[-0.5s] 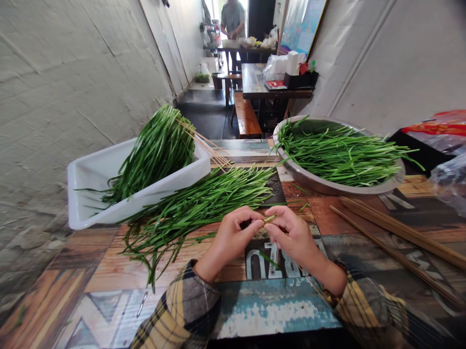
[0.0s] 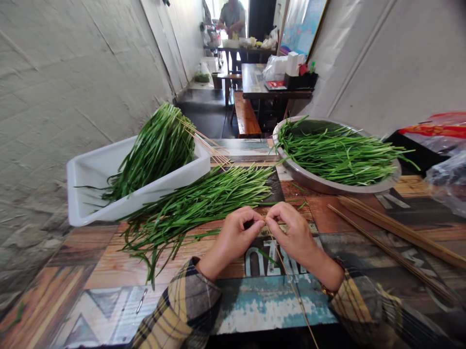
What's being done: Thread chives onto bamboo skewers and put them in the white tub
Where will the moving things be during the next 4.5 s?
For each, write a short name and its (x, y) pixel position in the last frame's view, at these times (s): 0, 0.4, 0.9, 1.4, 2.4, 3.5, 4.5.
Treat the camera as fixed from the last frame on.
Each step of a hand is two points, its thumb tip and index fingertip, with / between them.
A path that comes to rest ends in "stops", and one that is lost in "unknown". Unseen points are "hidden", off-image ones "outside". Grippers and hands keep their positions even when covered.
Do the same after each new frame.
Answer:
thin bamboo skewer: (294, 287) (292, 283) (299, 282) (307, 278) stops
green chive stalk: hidden hidden hidden (247, 208) (244, 211) (249, 215) (253, 218)
left hand: (263, 221)/(263, 230) (258, 218)/(260, 226) (253, 214)/(258, 216) (243, 213)/(247, 218) (246, 214)/(251, 211) (254, 216)/(255, 218) (259, 219)/(256, 222)
right hand: (270, 217)/(270, 224) (292, 200)/(293, 210) (265, 223)/(264, 221) (262, 228)/(260, 226) (267, 221)/(264, 219) (269, 219)/(263, 217) (266, 224)/(259, 220)

